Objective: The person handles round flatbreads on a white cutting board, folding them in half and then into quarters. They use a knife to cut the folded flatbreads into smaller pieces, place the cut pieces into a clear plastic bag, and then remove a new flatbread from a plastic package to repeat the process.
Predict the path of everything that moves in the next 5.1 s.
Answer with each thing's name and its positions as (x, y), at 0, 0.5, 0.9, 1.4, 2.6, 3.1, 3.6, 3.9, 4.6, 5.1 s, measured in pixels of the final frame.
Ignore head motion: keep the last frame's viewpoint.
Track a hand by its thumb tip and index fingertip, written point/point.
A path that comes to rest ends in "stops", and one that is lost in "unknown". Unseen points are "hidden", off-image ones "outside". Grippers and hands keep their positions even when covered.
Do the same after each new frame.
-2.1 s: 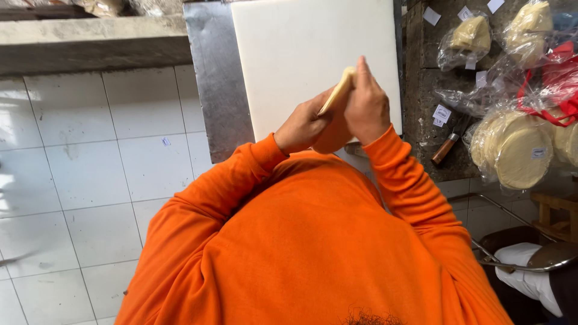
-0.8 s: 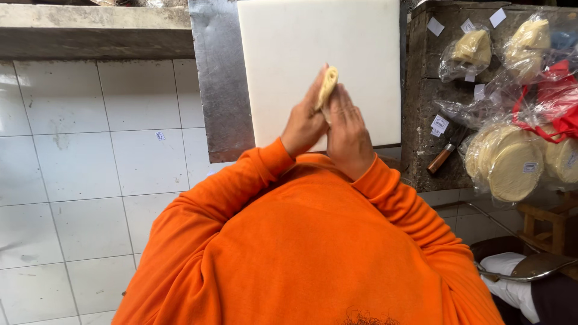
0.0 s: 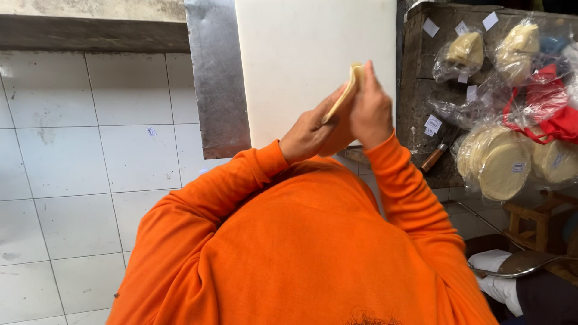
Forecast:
stack of round flatbreads: (342, 104) (337, 111) (338, 108) (332, 112) (295, 105) stops
thin round flatbread: hidden hidden hidden hidden (407, 86) (296, 101) hidden hidden hidden hidden
thin round flatbread: hidden hidden hidden hidden hidden hidden hidden (300, 94) (368, 82) (298, 99)
left hand: (334, 114)/(340, 76) (314, 105)/(320, 81) (335, 118)/(339, 79) (300, 93)/(319, 93) (269, 102)/(272, 92) (261, 95)/(271, 93) (274, 102)/(277, 88) (284, 104)/(276, 83) (269, 105)/(259, 85) (264, 102)/(263, 88)
right hand: (351, 92)/(360, 67) (362, 98)/(354, 87) (347, 105)/(358, 74) (358, 90)/(365, 68) (415, 84)/(408, 81) (312, 99)/(314, 94) (305, 103)/(311, 95) (294, 102)/(291, 103) (389, 77)/(390, 83) (328, 107)/(328, 110)

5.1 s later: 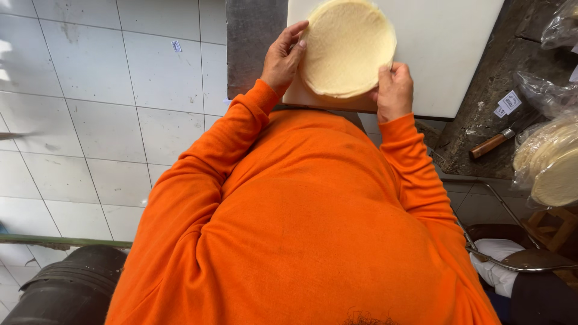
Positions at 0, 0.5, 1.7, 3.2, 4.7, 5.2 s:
stack of round flatbreads: (345, 50) (360, 50) (364, 48) (338, 59) (347, 43) (320, 47)
thin round flatbread: hidden hidden hidden hidden (350, 40) (394, 46)
left hand: (304, 43)/(306, 22) (328, 49)/(332, 36) (336, 50)/(337, 51) (313, 40)/(316, 43) (320, 48)/(327, 51) (281, 38)/(288, 38)
right hand: (383, 64)/(381, 67) (363, 63)/(363, 57) (343, 68)/(346, 61) (412, 57)/(404, 65) (328, 62)/(337, 55) (429, 48)/(424, 50)

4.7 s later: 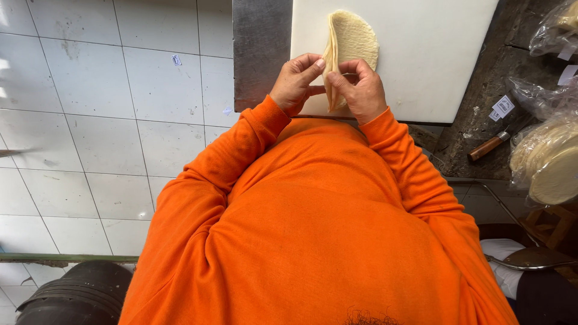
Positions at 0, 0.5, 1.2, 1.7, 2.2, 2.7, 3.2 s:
stack of round flatbreads: (349, 56) (321, 59) (301, 65) (291, 105) (351, 68) (341, 49) (363, 51)
thin round flatbread: (350, 52) (392, 58) hidden hidden hidden hidden hidden
left hand: (322, 61)/(329, 63) (283, 50)/(290, 51) (298, 80)/(298, 75) (292, 73)/(303, 76) (307, 42)/(334, 44) (322, 28)/(314, 25) (335, 19)/(332, 1)
right hand: (331, 73)/(338, 67) (426, 59)/(421, 60) (298, 87)/(296, 81) (298, 132)/(296, 116) (391, 73)/(392, 57) (360, 56)/(365, 48) (474, 72)/(481, 58)

